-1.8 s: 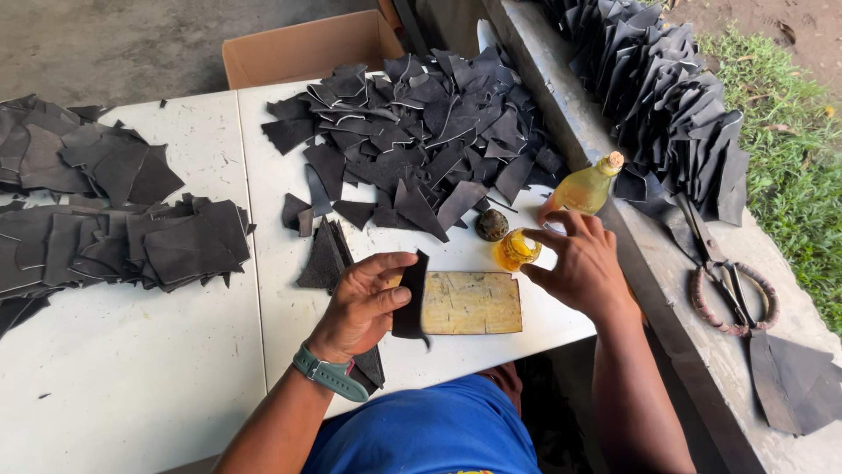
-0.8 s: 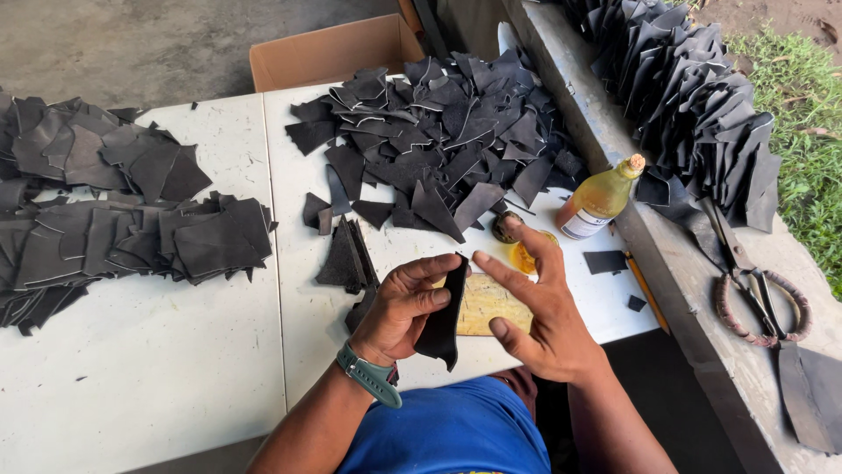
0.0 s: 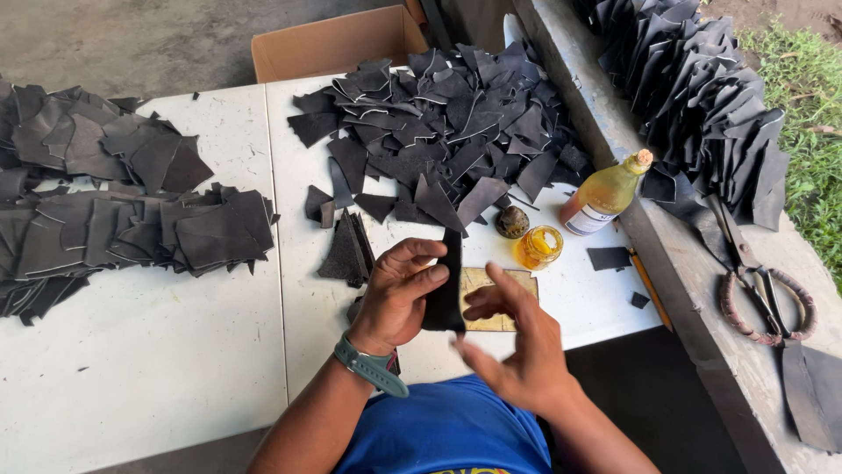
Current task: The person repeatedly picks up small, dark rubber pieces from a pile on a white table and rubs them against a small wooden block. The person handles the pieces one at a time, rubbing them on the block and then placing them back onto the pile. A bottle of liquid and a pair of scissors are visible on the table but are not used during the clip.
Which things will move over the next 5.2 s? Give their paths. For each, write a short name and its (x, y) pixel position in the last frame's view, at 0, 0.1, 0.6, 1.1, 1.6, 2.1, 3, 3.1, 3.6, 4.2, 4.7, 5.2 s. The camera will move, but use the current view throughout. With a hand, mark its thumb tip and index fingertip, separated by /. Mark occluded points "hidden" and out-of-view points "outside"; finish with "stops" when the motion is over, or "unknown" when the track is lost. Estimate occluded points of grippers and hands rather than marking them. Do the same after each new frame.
tapered black rubber piece: (445, 287) (454, 272) (425, 242) (422, 243) (421, 241) (431, 257) (439, 286) (434, 291) (347, 319) (368, 331) (381, 343) (381, 343)
pointed black rubber piece: (435, 201) (435, 201) (435, 201) (435, 201) (435, 201) (435, 201) (435, 201) (435, 201) (435, 201) (435, 201) (443, 215) (452, 235)
left hand: (440, 272)/(440, 250) (449, 275)/(451, 261) (435, 287)/(434, 247) (442, 291)/(431, 232) (438, 291)/(428, 229) (431, 311)/(436, 243) (428, 342)/(443, 270) (427, 340)/(441, 279) (344, 322)/(345, 321) (359, 343)/(372, 334) (421, 225)/(446, 210) (445, 227)/(442, 220)
right hand: (456, 344)/(494, 266) (459, 313)/(502, 243) (500, 335)/(476, 262) (465, 335)/(457, 270) (469, 356)/(454, 303) (458, 342)/(456, 274) (486, 298)/(477, 237) (484, 289)/(478, 233) (532, 287)/(537, 230) (516, 292)/(532, 241) (558, 272)/(562, 234) (537, 273)/(539, 248)

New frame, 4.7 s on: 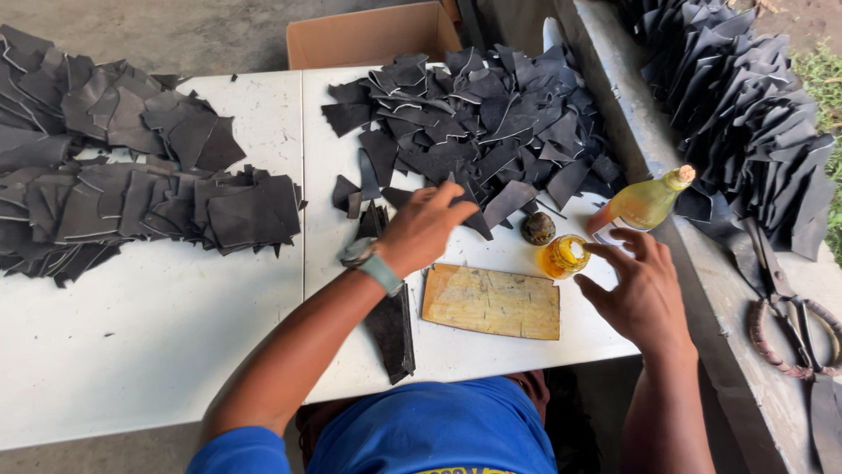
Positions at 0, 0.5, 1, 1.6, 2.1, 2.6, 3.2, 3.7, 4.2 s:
pointed black rubber piece: (470, 213) (476, 234) (469, 304) (473, 304) (489, 291) (468, 299) (467, 301) (467, 285) (469, 302)
left hand: (444, 222)/(470, 208) (468, 225)/(465, 218) (462, 297)/(454, 278) (464, 298)/(466, 270) (475, 282)/(480, 276) (462, 278)/(467, 251) (460, 274)/(468, 248) (461, 261)/(460, 246) (466, 293)/(473, 278)
right hand: (581, 280)/(588, 242) (558, 279)/(561, 254) (553, 278)/(556, 255) (581, 296)/(580, 264) (597, 316)/(545, 265) (552, 316)/(499, 260) (503, 344)/(483, 288) (485, 314)/(513, 250) (520, 314)/(546, 264)

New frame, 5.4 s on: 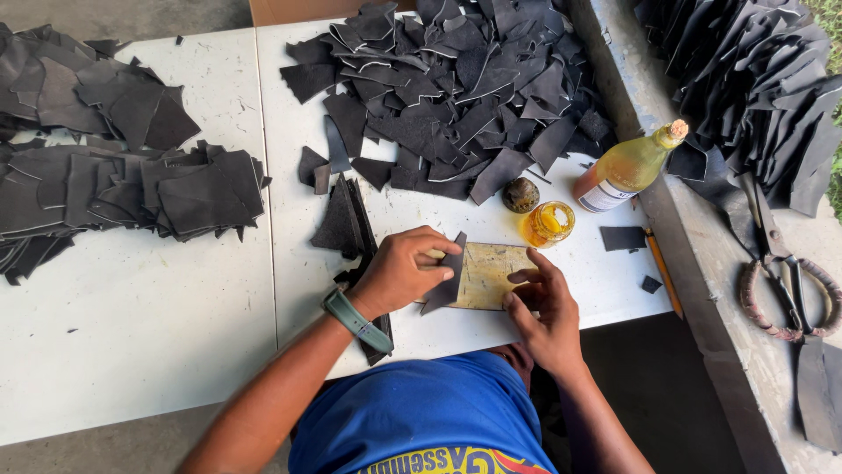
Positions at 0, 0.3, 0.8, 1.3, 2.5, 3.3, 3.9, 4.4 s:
pointed black rubber piece: (447, 276) (457, 280) (445, 274) (429, 253) (422, 269) (358, 314) (357, 314) (363, 331)
left hand: (455, 272)/(462, 248) (452, 258)/(461, 243) (445, 271)/(444, 244) (442, 264)/(429, 200) (423, 284)/(436, 215) (365, 269)/(364, 254) (353, 328)/(360, 330) (351, 231)/(352, 223)
right hand: (512, 298)/(532, 251) (535, 292)/(507, 246) (503, 296)/(464, 242) (478, 312)/(456, 255) (460, 368)/(458, 311) (535, 273)/(540, 213) (510, 295)/(512, 242) (490, 319)/(491, 270)

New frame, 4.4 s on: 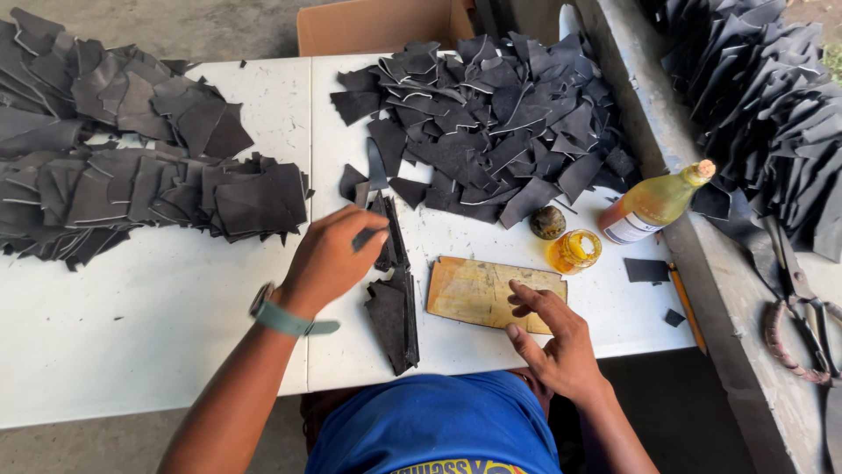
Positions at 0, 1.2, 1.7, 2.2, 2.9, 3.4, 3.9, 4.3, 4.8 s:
curved dark gray rubber piece: (528, 200) (528, 177) (499, 272) (504, 266) (485, 275) (478, 268) (475, 267) stops
flat yellowish wooden block: (496, 296) (496, 296) (526, 281) (530, 281) (512, 279) (500, 276) stops
left hand: (384, 237)/(384, 229) (517, 180)/(513, 175) (485, 263)/(480, 230) (493, 255)/(491, 228) (475, 267)/(471, 246) (465, 259)/(461, 238) stops
right hand: (509, 328)/(512, 282) (527, 310)/(596, 257) (577, 291)/(639, 253) (589, 284)/(640, 244) (573, 291)/(620, 244) (566, 273)/(570, 245) (561, 275)/(565, 246) (567, 273)/(561, 239) (596, 288)/(596, 258)

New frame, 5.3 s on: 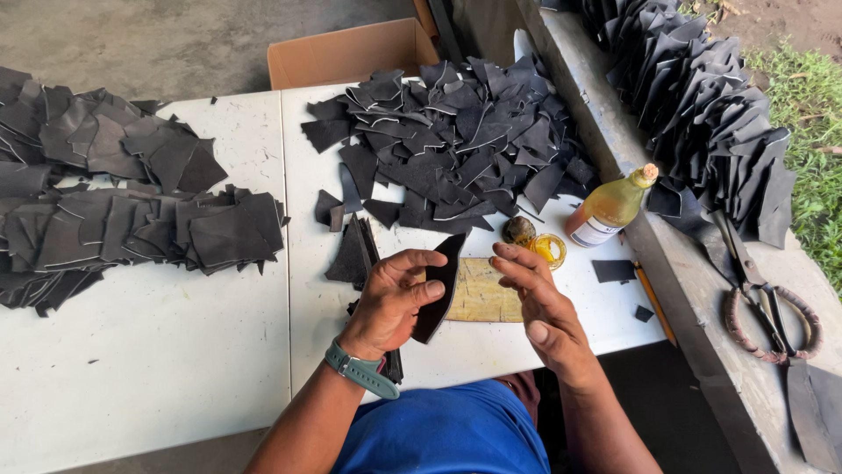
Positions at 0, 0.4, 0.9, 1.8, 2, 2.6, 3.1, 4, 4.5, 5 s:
curved dark gray rubber piece: (438, 288) (451, 298) (446, 293) (437, 285) (434, 284) (461, 266) (449, 255) (463, 302) (350, 257) (345, 252)
left hand: (438, 287)/(444, 260) (444, 300)/(453, 256) (440, 297)/(451, 252) (423, 296)/(428, 262) (425, 301)/(428, 267) (444, 300)/(443, 255) (440, 290)/(435, 235) (442, 335)/(454, 265) (342, 262)/(345, 262) (328, 258)/(344, 263)
right hand: (534, 332)/(494, 266) (502, 321)/(487, 249) (489, 332)/(476, 278) (551, 283)/(555, 251) (550, 276)/(553, 254) (512, 342)/(468, 267) (470, 367)/(463, 296) (488, 305)/(486, 252) (534, 300)/(535, 250) (502, 325)/(499, 280)

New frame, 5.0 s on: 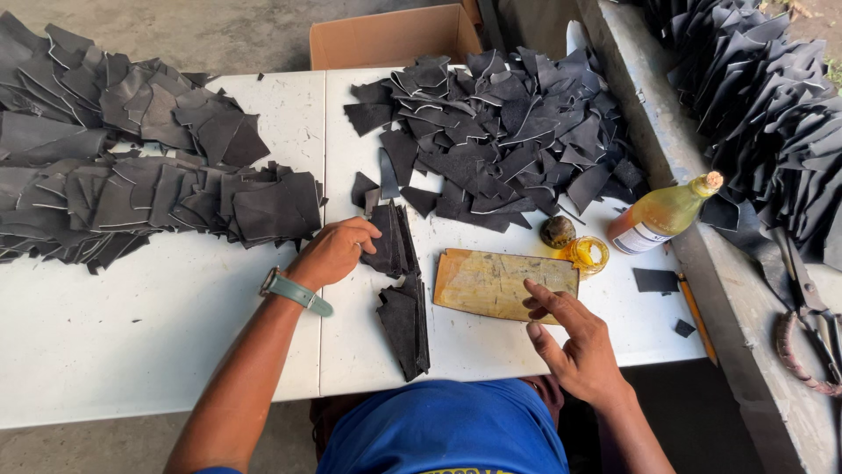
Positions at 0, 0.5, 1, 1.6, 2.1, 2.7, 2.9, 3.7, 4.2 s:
curved dark gray rubber piece: (384, 240) (412, 245) stops
angular black rubber piece: (449, 161) (449, 161) (469, 169) (488, 280) (487, 296) (499, 319) (500, 325) (492, 318) (477, 290)
left hand: (354, 243)/(370, 249) (424, 180)/(432, 172) (448, 169)/(456, 167) (479, 272)/(478, 248) (482, 279)/(472, 271) (484, 291)/(496, 259) (485, 294)/(498, 262) (479, 287)/(493, 256) (449, 294)/(456, 254)
right hand: (529, 326)/(529, 279) (520, 336)/(525, 287) (577, 287)/(586, 265) (579, 301)/(594, 262) (633, 301)/(645, 276) (578, 340)/(527, 273) (558, 324)/(533, 256) (518, 364)/(511, 311) (596, 284)/(602, 253)

